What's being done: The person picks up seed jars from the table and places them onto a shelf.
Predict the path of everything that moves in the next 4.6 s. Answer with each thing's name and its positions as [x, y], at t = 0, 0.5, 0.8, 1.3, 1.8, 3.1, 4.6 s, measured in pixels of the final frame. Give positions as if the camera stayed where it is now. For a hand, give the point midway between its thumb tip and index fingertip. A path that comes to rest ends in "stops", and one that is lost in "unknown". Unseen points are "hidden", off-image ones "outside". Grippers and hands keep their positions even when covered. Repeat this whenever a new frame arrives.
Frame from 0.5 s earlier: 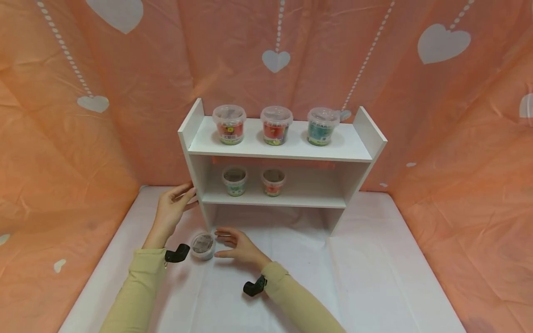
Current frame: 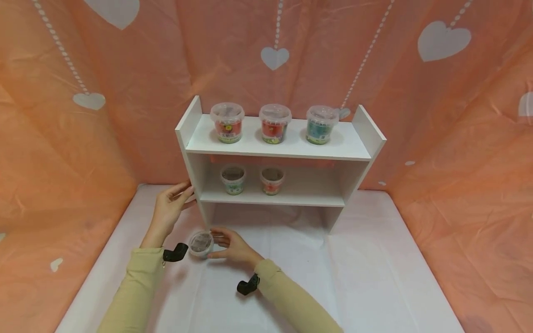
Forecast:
small clear plastic seed jar with lid: [200, 244] [200, 244] [200, 244] [200, 244] [210, 244] [250, 227] [308, 189]
right hand: [205, 243] [202, 245] [199, 245] [199, 244] [206, 246] [248, 229] [307, 188]

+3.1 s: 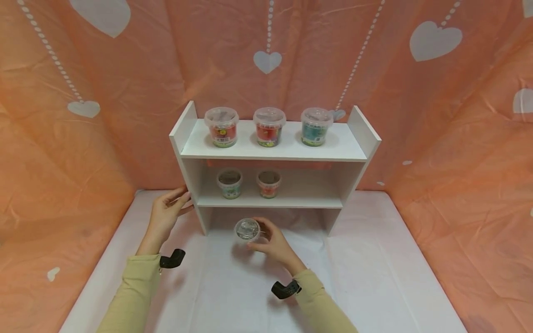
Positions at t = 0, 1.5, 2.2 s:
small clear plastic seed jar with lid: [247, 231] [305, 192] [309, 185]
right hand: [246, 233] [304, 190] [308, 181]

